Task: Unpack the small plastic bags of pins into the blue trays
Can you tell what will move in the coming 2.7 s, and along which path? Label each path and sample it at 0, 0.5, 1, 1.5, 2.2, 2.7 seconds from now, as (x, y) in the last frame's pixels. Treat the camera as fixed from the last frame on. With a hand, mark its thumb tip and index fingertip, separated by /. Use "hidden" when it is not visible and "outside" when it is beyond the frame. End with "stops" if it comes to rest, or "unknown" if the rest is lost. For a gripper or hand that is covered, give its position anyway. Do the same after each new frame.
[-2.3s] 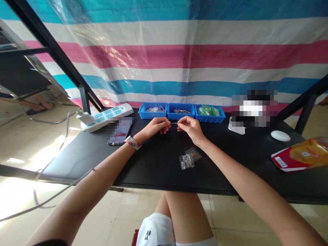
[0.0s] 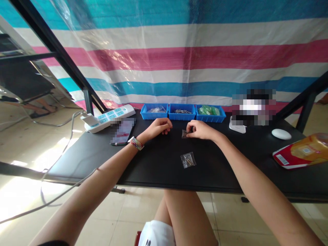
small clear plastic bag of pins: (185, 134) (176, 125) (177, 126) (175, 126) stops
left hand: (173, 127)/(171, 129) (176, 123)/(170, 136) (177, 128)/(172, 129) (175, 122)/(170, 130) (170, 116)/(173, 130) (172, 120)/(173, 131)
right hand: (186, 138)/(188, 134) (177, 127)/(180, 128) (180, 127)/(177, 123) (177, 125)/(180, 125) (177, 125)/(177, 124) (177, 126)/(177, 125)

